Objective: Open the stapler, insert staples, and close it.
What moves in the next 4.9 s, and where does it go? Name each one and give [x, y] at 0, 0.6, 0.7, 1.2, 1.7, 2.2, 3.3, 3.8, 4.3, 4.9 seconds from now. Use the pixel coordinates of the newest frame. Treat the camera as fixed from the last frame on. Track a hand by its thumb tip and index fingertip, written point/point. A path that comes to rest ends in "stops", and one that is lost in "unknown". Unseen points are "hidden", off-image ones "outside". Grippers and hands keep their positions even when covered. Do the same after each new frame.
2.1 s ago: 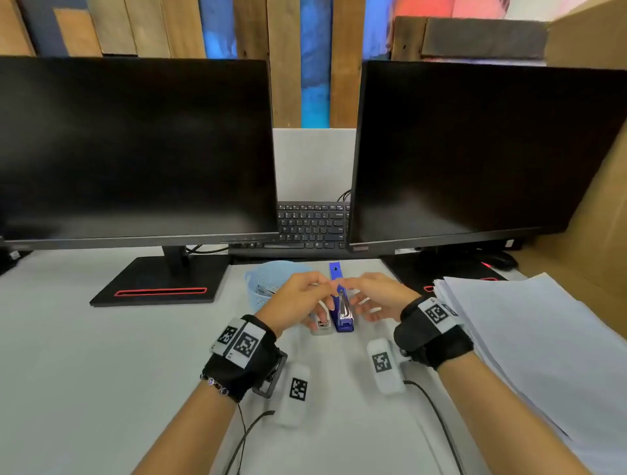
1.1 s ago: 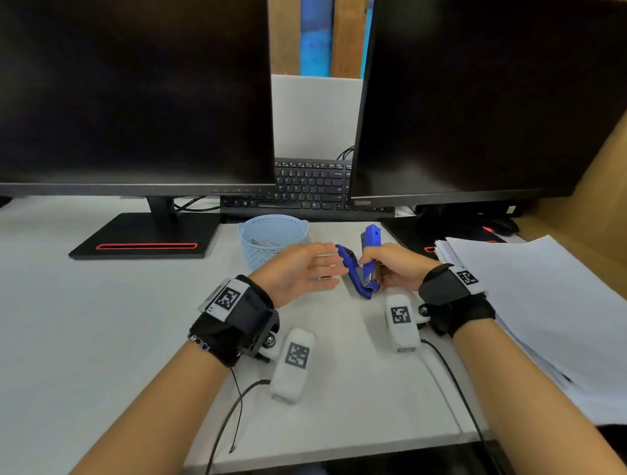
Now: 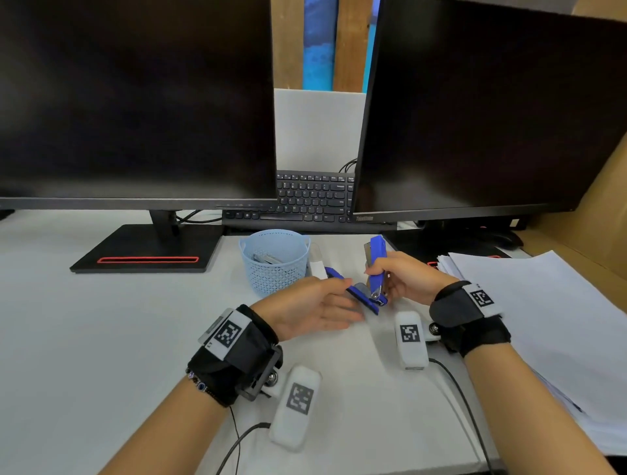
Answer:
blue stapler: [369, 280] [346, 278] [339, 279] [335, 290] [331, 292] [330, 275] [293, 244] [280, 251] [318, 291] [283, 277]
left hand: [353, 280]/[358, 296] [338, 247]/[344, 249] [335, 246]/[337, 247] [336, 252]/[323, 238] [333, 257]/[320, 240] [302, 230]/[293, 214] [285, 218]/[263, 198] [253, 204]/[256, 200] [314, 222]/[329, 227] [269, 208]/[288, 216]
right hand: [365, 271]/[369, 273] [347, 276]/[336, 275] [339, 281]/[327, 268] [335, 293]/[327, 280] [336, 275]/[327, 268] [357, 246]/[354, 251] [343, 246]/[340, 239] [325, 296]/[318, 266] [352, 230]/[344, 225] [338, 242]/[337, 247]

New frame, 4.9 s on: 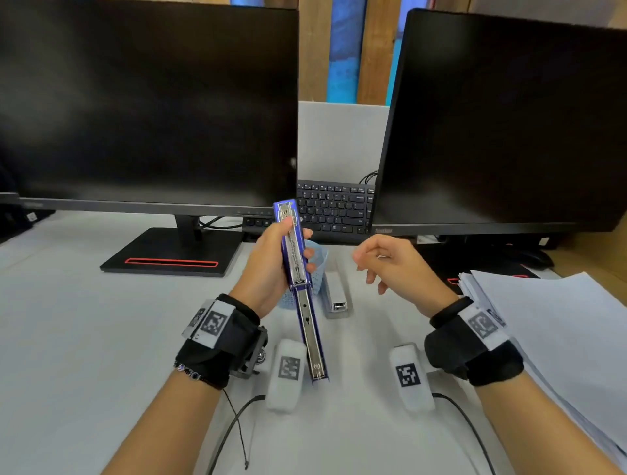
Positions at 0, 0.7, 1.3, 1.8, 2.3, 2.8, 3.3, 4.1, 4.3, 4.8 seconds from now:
blue stapler: [300, 286] [260, 273] stops
left hand: [289, 217]/[307, 225] [234, 214]/[256, 227] [233, 215]/[257, 226] [234, 214]/[258, 225] [234, 214]/[259, 226] stops
right hand: [356, 253]/[354, 258] [289, 276]/[283, 273] [290, 259]/[292, 251] [293, 260]/[302, 248] [298, 242]/[295, 238] [295, 271]/[292, 274] [293, 269]/[289, 267] [293, 267]/[294, 264] stops

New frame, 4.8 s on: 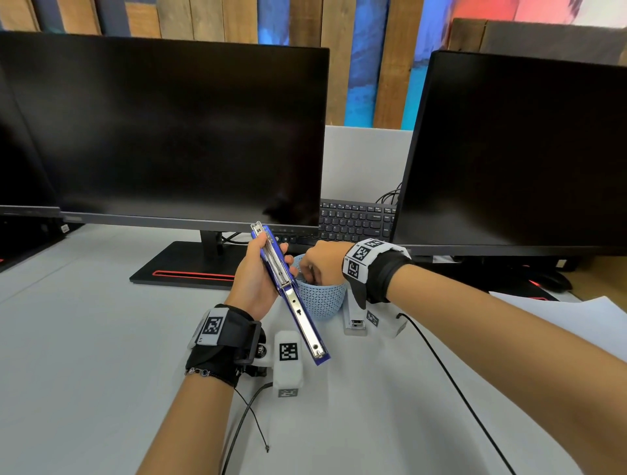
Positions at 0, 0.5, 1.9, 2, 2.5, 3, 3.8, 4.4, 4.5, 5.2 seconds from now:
blue stapler: [288, 290] [289, 291] [289, 292] [289, 293] [290, 292] [292, 294] [339, 318] [347, 327] stops
strip of staples: hidden hidden hidden hidden hidden [314, 250] [361, 239] [350, 252] [349, 254] [343, 255]
left hand: [265, 231]/[289, 245] [265, 233]/[290, 245] [267, 233]/[290, 246] [266, 232]/[290, 246] [266, 233]/[290, 248] [271, 236]/[294, 250] [337, 262]/[347, 254] [350, 290]/[361, 262] [350, 290]/[361, 261] [347, 288]/[355, 264]
right hand: [317, 281]/[313, 282] [315, 282]/[312, 281] [328, 278]/[321, 275] [324, 277]/[319, 282] [323, 276]/[321, 276] [319, 246]/[318, 251] [372, 230]/[372, 220] [352, 232]/[350, 228] [351, 233]/[349, 229] [339, 242]/[337, 234]

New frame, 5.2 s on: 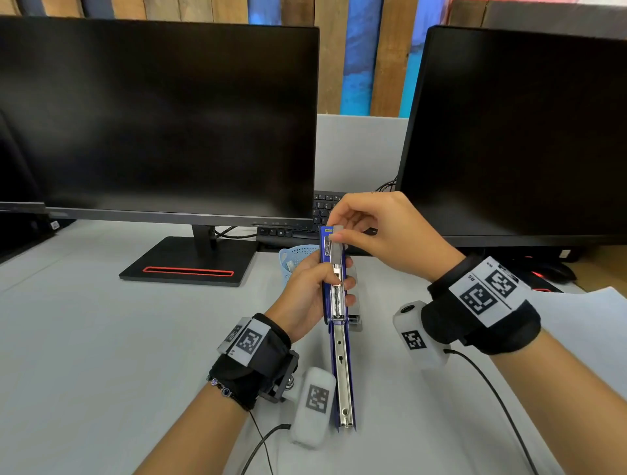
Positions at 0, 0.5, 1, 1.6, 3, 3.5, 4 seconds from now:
blue stapler: [338, 319] [336, 319] [335, 320] [332, 314] [328, 287] [334, 275] [344, 270]
left hand: [341, 282]/[349, 256] [340, 282]/[347, 252] [342, 287]/[349, 247] [336, 284]/[344, 250] [325, 259]/[322, 230] [322, 242]/[310, 210] [331, 241]/[356, 229]
right hand: [331, 233]/[329, 225] [334, 247]/[326, 229] [335, 258]/[328, 236] [337, 267]/[327, 244] [345, 353]/[337, 321] [371, 278]/[392, 282] [360, 268]/[366, 266]

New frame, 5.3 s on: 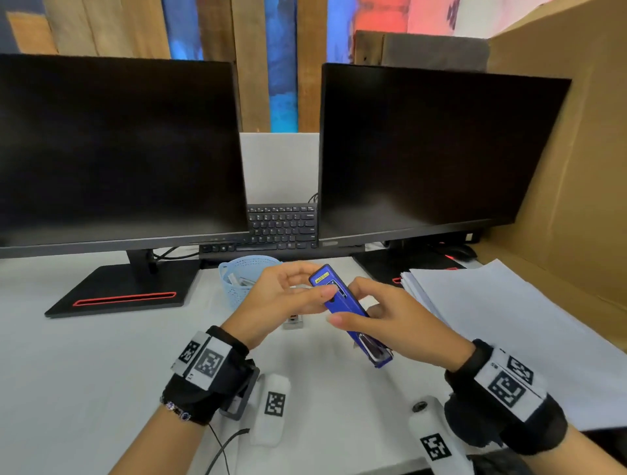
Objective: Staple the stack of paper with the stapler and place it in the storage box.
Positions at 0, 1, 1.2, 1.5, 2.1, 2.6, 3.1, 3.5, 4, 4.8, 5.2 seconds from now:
blue stapler: [350, 314] [615, 392] [604, 392] [594, 392] [598, 396] [594, 397] [621, 395] [609, 437] outside [611, 424] [609, 431]
white paper sheets: [519, 323] [519, 323] [519, 323] [519, 323] [514, 317] [512, 314] [508, 313] [502, 295] [516, 300] [543, 299] [516, 314]
left hand: [332, 289]/[334, 274] [484, 327]/[477, 349] [483, 334]/[473, 341] [468, 313]/[467, 315] [458, 284]/[455, 273] [480, 287]/[477, 286] [478, 325]/[483, 318] [460, 301]/[467, 292] [484, 310]/[486, 296] [499, 306]/[504, 287] [496, 302]/[498, 283]
right hand: [333, 319]/[343, 309] [614, 328]/[564, 346] [607, 334]/[547, 350] [595, 336]/[541, 348] [593, 343]/[532, 369] [585, 345]/[530, 367] [622, 333]/[554, 360] [576, 360]/[555, 438] [616, 339]/[530, 386] [578, 341]/[560, 397] [577, 350]/[534, 389]

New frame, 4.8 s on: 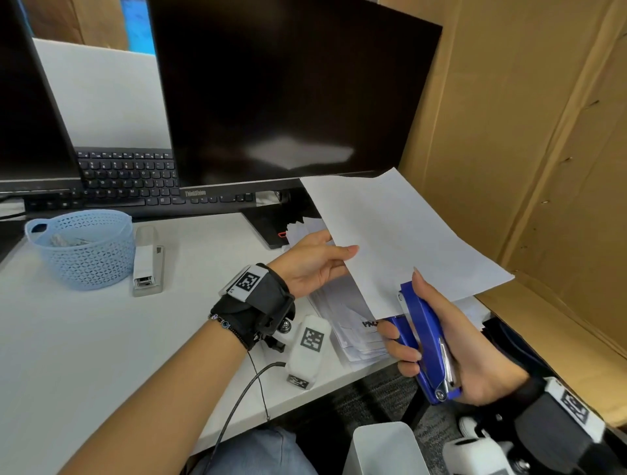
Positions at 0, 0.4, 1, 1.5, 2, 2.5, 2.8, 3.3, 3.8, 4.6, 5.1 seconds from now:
blue stapler: [424, 343] [421, 350] [417, 348] [426, 344] [426, 347] [429, 349] [428, 348] [434, 342] [436, 341] [439, 345] [454, 336]
white paper sheets: [397, 240] [375, 256] [375, 255] [369, 254] stops
left hand: [358, 248]/[364, 231] [355, 245]/[360, 227] [354, 243]/[359, 226] [352, 244]/[357, 225] [351, 245]/[354, 224] [352, 247]/[355, 225] [351, 247]/[355, 226] [350, 244]/[353, 225] [350, 245]/[355, 224] [349, 247]/[356, 225] [340, 252]/[348, 237]
right hand: [410, 274]/[388, 327] [404, 281]/[373, 322] [404, 276]/[374, 323] [412, 280]/[381, 318] [406, 282]/[383, 325] [400, 281]/[387, 323] [404, 281]/[386, 327] [418, 278]/[387, 323] [415, 279]/[393, 325] [408, 282]/[394, 319] [423, 285]/[416, 337]

